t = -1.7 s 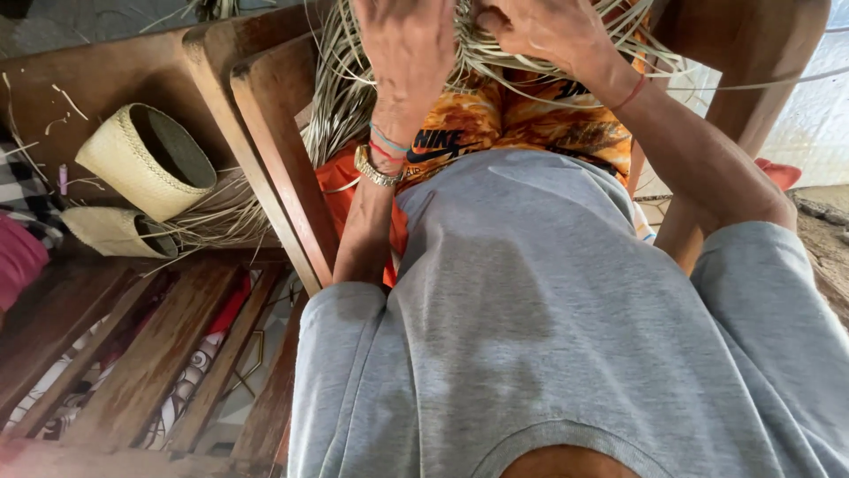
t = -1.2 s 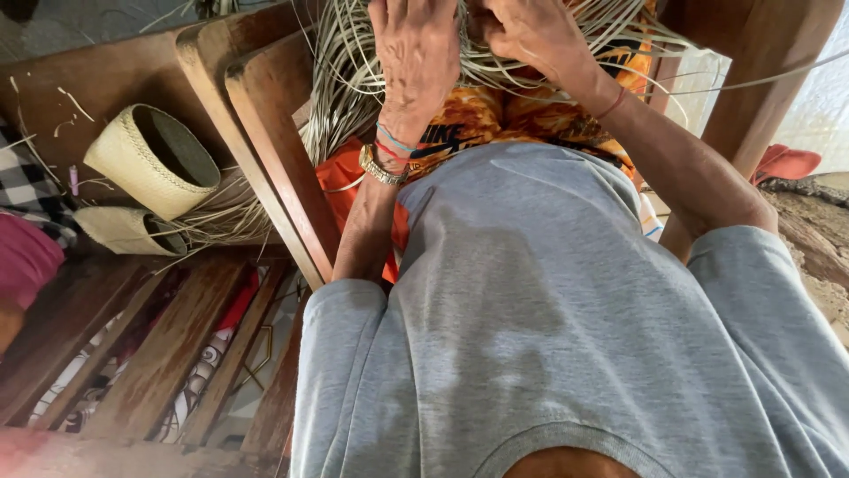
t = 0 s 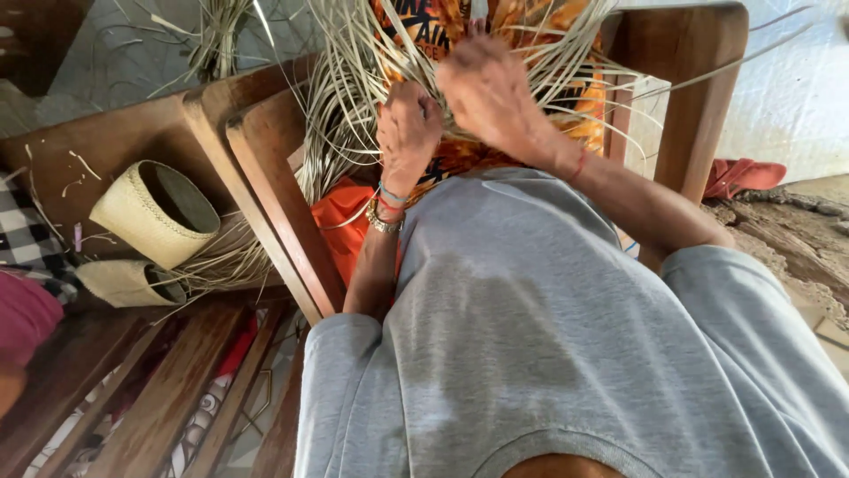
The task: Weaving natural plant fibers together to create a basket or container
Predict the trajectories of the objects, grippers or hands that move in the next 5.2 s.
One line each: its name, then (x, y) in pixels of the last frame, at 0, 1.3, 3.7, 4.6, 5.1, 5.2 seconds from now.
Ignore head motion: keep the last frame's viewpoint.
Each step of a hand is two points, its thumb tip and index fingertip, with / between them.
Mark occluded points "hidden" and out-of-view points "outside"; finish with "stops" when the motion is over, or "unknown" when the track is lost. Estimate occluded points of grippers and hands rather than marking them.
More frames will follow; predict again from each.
partly woven basket of pale fiber strips: (454, 104) (448, 116) (459, 138) (454, 142) (428, 76) (433, 57)
left hand: (423, 101)/(419, 111) (426, 111)/(428, 116) (443, 146)/(439, 152) (460, 152)/(451, 137) (430, 83)/(425, 111) (420, 59)/(427, 71)
right hand: (465, 69)/(464, 89) (447, 101)/(453, 104) (476, 119)/(479, 126) (427, 155)/(436, 154) (442, 124)/(441, 92) (454, 91)/(448, 77)

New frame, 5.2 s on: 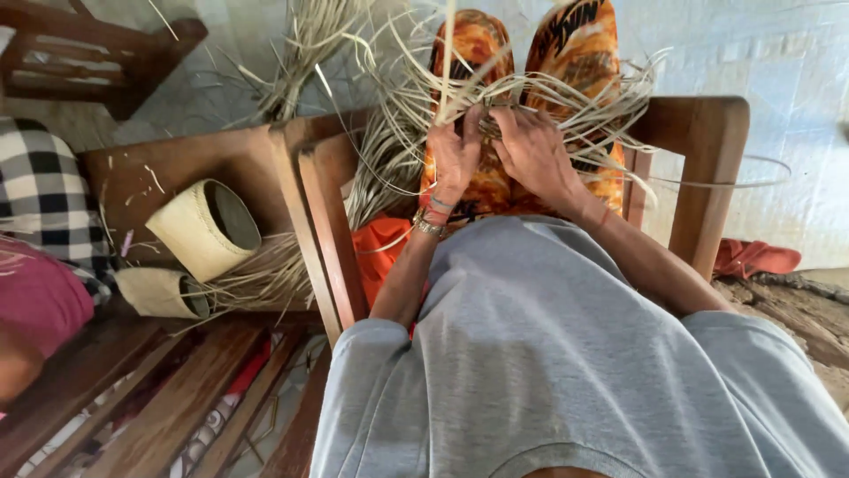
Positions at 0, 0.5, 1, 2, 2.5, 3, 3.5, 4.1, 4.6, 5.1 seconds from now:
partly woven basket of pale fiber strips: (486, 109) (477, 107) (478, 106) (469, 106) (469, 108) (478, 126) (488, 140) (497, 150) stops
left hand: (475, 109)/(478, 120) (394, 113)/(401, 107) (457, 106)/(443, 114) (449, 121)/(450, 120) (459, 116)/(461, 116) (472, 142)/(474, 142) (480, 151)/(478, 157) (486, 155)/(477, 166) stops
right hand: (499, 138)/(496, 125) (507, 128)/(488, 119) (508, 132)/(489, 116) (484, 137)/(473, 115) (472, 117)/(473, 114) (486, 128)/(484, 127) (492, 153)/(495, 156) (498, 164)/(532, 168) (512, 158)/(511, 163) (496, 175)/(514, 181)

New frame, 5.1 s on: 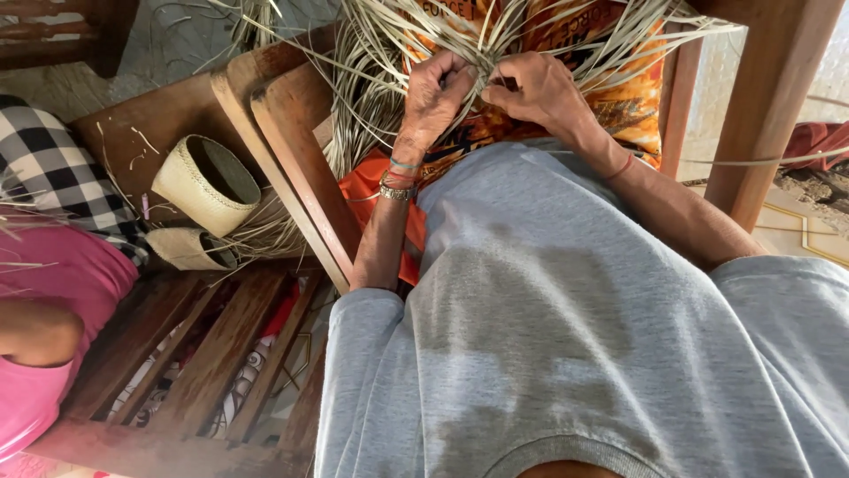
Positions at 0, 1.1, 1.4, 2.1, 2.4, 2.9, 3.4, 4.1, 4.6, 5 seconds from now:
partly woven basket of pale fiber strips: (483, 66) (484, 70) (472, 70) (467, 64) (466, 63) (466, 60) (469, 72) (484, 96) (487, 104) (481, 107)
left hand: (473, 70)/(458, 87) (469, 78)/(456, 91) (461, 78)/(454, 76) (463, 76)/(450, 70) (462, 77)/(452, 68) (463, 73)/(461, 64) (458, 70)/(457, 68) (475, 90)/(457, 105) (478, 105)/(466, 116) (465, 98)/(465, 100)

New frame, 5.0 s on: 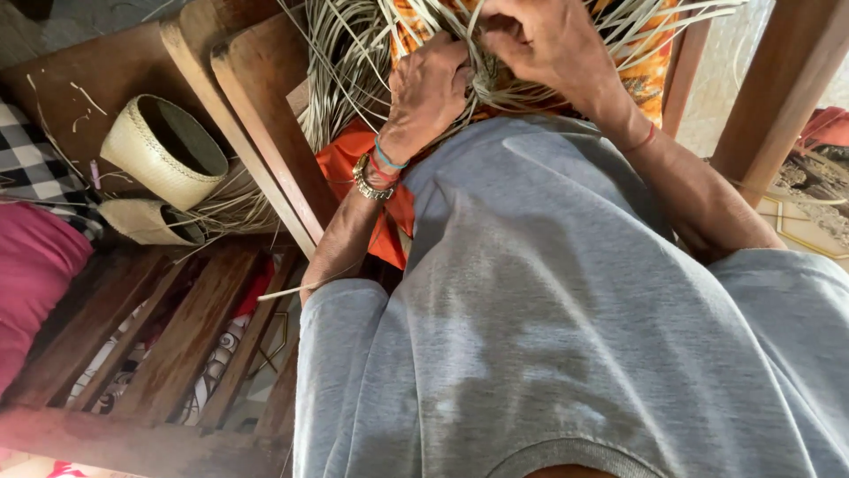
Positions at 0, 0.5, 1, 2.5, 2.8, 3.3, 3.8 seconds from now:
partly woven basket of pale fiber strips: (483, 77) (493, 76) (492, 79) (490, 78) (487, 76) (500, 74) (485, 78)
left hand: (464, 66)/(464, 68) (472, 80)/(468, 80) (470, 83)/(465, 86) (477, 72)/(475, 82) (474, 72)/(474, 84) (478, 71)/(474, 75) (460, 72)/(461, 79)
right hand: (495, 35)/(482, 27) (481, 45)/(490, 54) (485, 49)/(492, 61) (487, 38)/(489, 43) (493, 87)/(498, 90) (573, 48)/(568, 72) outside

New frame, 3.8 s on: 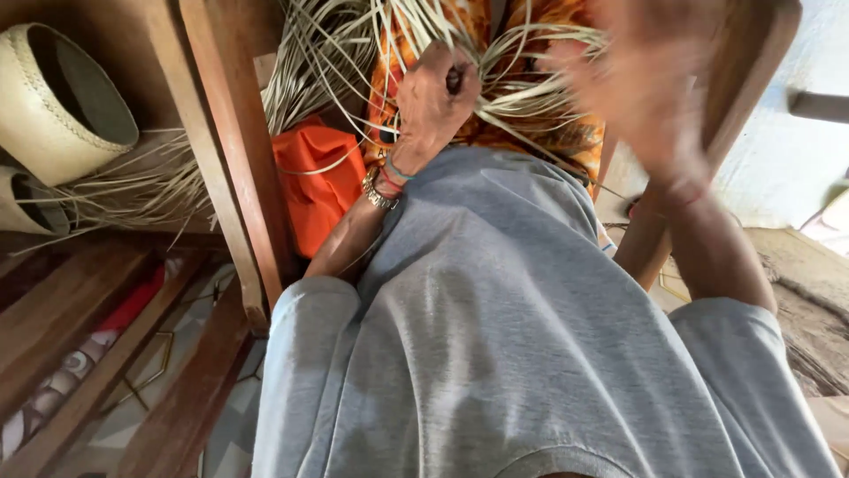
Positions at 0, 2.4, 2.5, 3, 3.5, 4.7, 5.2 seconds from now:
partly woven basket of pale fiber strips: (486, 80) outside outside outside outside stops
left hand: (463, 69)/(463, 75) outside outside outside outside (454, 5)/outside outside/(454, 0)
right hand: (565, 18)/(621, 38) (479, 38)/(521, 24) (483, 29)/(523, 25) (490, 8)/(507, 14) (498, 14)/(503, 13) (505, 1)/outside outside

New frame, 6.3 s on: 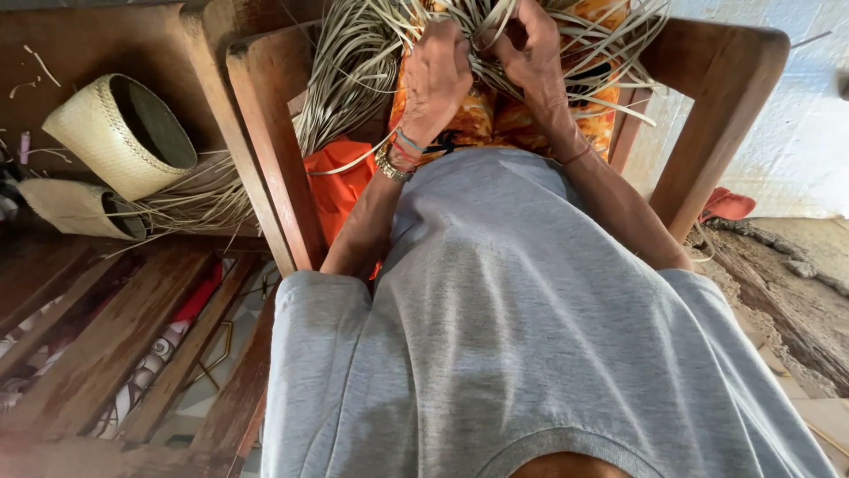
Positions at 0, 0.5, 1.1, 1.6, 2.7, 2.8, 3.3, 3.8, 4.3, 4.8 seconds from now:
partly woven basket of pale fiber strips: (475, 37) (477, 49) (478, 54) (472, 63) (480, 66) (481, 67) (479, 65) (478, 63) (462, 49) (464, 50)
left hand: (454, 41)/(458, 49) (449, 51)/(454, 57) (461, 56)/(456, 64) (458, 61)/(452, 68) (466, 66)/(455, 75) (462, 69)/(453, 78) (467, 66)/(456, 75) (465, 60)/(465, 59) (450, 47)/(434, 49) (451, 60)/(461, 63)
right hand: (488, 25)/(488, 28) (486, 69)/(498, 83) (475, 86)/(481, 93) (476, 41)/(474, 49) (480, 41)/(476, 31) (480, 40)/(486, 48) (478, 35)/(486, 37) (483, 73)/(491, 72) (445, 90)/(439, 79) (539, 74)/(533, 80)

